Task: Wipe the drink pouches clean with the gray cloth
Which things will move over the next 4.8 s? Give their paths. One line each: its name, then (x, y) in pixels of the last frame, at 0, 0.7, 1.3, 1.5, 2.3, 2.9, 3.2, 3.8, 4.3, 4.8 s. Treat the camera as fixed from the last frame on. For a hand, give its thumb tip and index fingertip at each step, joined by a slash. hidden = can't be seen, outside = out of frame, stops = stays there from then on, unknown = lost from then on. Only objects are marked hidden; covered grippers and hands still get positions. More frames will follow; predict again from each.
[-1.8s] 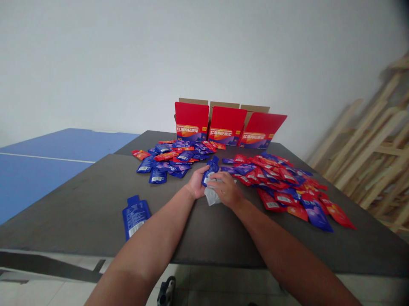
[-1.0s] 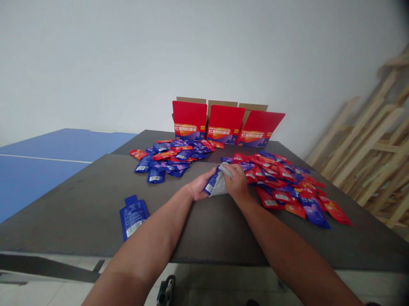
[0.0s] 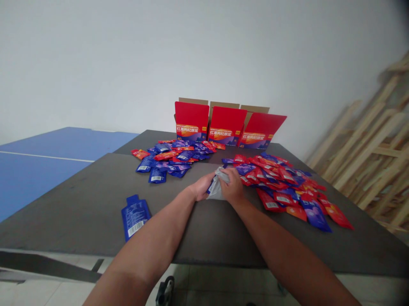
gray cloth: (217, 187) (217, 188) (217, 196) (219, 191) (216, 190) (220, 186) (222, 185) (209, 195) (222, 186) (221, 187)
blue drink pouch: (212, 183) (204, 169) (209, 172) (214, 174) (208, 175) (212, 185) (212, 184) (212, 172) (212, 185) (210, 176)
left hand: (221, 172)/(227, 178) (201, 160)/(211, 162) (209, 166)/(210, 160) (216, 170)/(219, 165) (208, 163)/(219, 168) (217, 170)/(227, 178) (217, 170)/(226, 177) (211, 165)/(219, 176) (220, 172)/(227, 180) (212, 172)/(220, 167)
right hand: (221, 177)/(219, 172) (223, 176)/(221, 171) (220, 187)/(212, 183) (221, 183)/(214, 179) (218, 183)/(213, 177) (222, 175)/(219, 171) (226, 171)/(226, 169) (209, 191)/(204, 186) (226, 171)/(227, 168) (226, 172)/(228, 171)

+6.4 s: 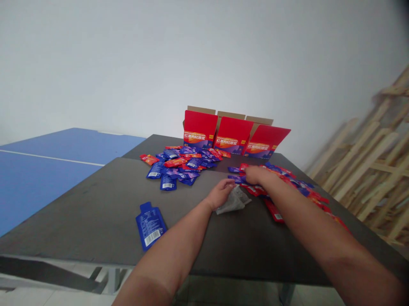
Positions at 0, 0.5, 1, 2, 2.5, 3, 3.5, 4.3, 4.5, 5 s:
gray cloth: (235, 200) (231, 204) (228, 209) (221, 194) (222, 197) (222, 200) (228, 197) (224, 200) (218, 206) (229, 193)
blue drink pouch: hidden hidden (205, 157) (213, 177) (214, 182) (223, 178) (230, 180) (218, 181) (222, 182) (221, 199)
right hand: (235, 173)/(235, 168) (183, 169)/(185, 163) (210, 165)/(205, 154) (218, 194)/(224, 181) (225, 192)/(221, 192) (222, 192)/(217, 191) (236, 180)/(233, 180) (231, 186)/(227, 184) (221, 194)/(220, 191) (235, 181)/(233, 180)

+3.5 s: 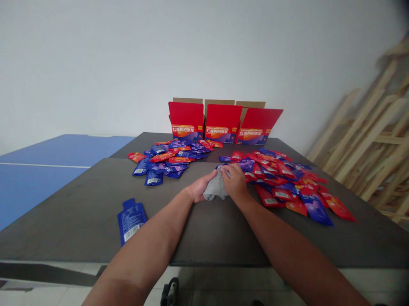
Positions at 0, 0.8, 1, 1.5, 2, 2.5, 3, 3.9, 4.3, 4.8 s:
gray cloth: (216, 187) (212, 190) (205, 197) (216, 183) (219, 180) (214, 191) (221, 180) (215, 197) (219, 186) (217, 185)
blue drink pouch: (217, 170) (204, 172) (208, 173) (208, 190) (204, 176) (207, 180) (209, 181) (209, 170) (214, 174) (208, 172)
left hand: (217, 171)/(226, 176) (202, 161)/(213, 168) (208, 164)/(215, 177) (217, 169)/(224, 179) (204, 165)/(212, 166) (211, 172)/(215, 172) (208, 181)/(218, 174) (208, 165)/(210, 164) (218, 173)/(222, 168) (208, 166)/(210, 159)
right hand: (223, 169)/(220, 169) (217, 175)/(214, 174) (207, 185)/(206, 182) (221, 170)/(220, 169) (225, 169)/(225, 168) (214, 180)/(211, 178) (228, 170)/(226, 168) (214, 185)/(210, 185) (223, 172)/(221, 171) (224, 173)/(221, 169)

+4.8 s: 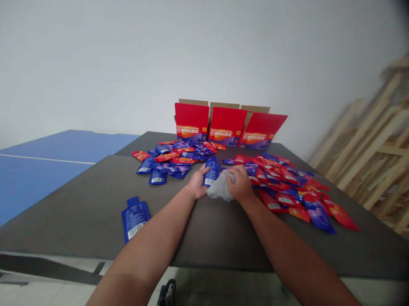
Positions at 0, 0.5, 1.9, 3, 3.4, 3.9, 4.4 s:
gray cloth: (220, 187) (215, 195) (223, 184) (221, 189) (231, 190) (232, 190) (226, 196)
blue drink pouch: (212, 173) (215, 178) (215, 188) (219, 167) (254, 150) (248, 151) (242, 151)
left hand: (211, 168)/(214, 161) (219, 171)/(226, 179) (225, 175)/(229, 174) (211, 166)/(212, 163) (223, 175)/(223, 168) (225, 181)/(228, 175) (223, 182)/(225, 177)
right hand: (228, 175)/(224, 172) (218, 181)/(214, 180) (229, 171)/(226, 169) (232, 170)/(226, 164) (258, 154)/(257, 153) (236, 159)/(238, 159) (210, 160)/(209, 160)

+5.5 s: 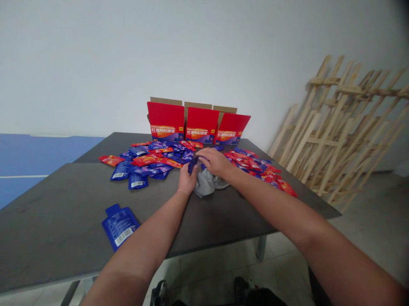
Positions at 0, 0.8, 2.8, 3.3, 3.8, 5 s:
gray cloth: (206, 183) (198, 182) (198, 193) (198, 193) (203, 185) (201, 182)
blue drink pouch: (192, 164) (182, 165) hidden (197, 167) (196, 188) (195, 189)
left hand: (196, 166)/(195, 164) (178, 161)/(189, 163) unknown
right hand: (200, 159)/(195, 156) (201, 174)/(200, 171) (200, 182)/(199, 180) (198, 183)/(196, 180) (208, 174)/(206, 172) (209, 169)/(208, 171)

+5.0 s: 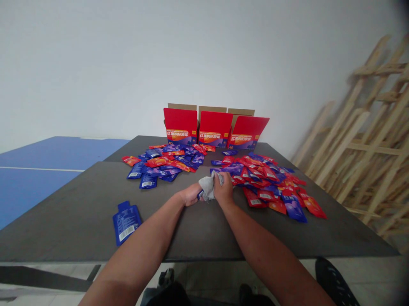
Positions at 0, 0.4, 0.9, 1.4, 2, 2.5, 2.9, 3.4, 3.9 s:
gray cloth: (207, 187) (208, 183) (203, 194) (203, 190) (207, 191) (210, 185) (198, 195) (201, 191) (207, 185)
blue drink pouch: (201, 194) (192, 177) (198, 182) (193, 175) (202, 189) (198, 187) (197, 174) (203, 174) (194, 172)
left hand: (211, 182)/(211, 185) (192, 169)/(200, 171) (200, 178)/(207, 176) (196, 171)/(199, 172) (209, 178)/(214, 186) (202, 182)/(205, 186) (197, 172)/(204, 172) (203, 181)/(207, 174) (194, 171)/(197, 164)
right hand: (216, 175)/(216, 177) (217, 173)/(218, 175) (208, 185)/(206, 182) (213, 182)/(211, 180) (212, 180)/(211, 180) (219, 174)/(219, 175) (199, 191)/(200, 182) (207, 181)/(207, 181) (213, 177)/(214, 178)

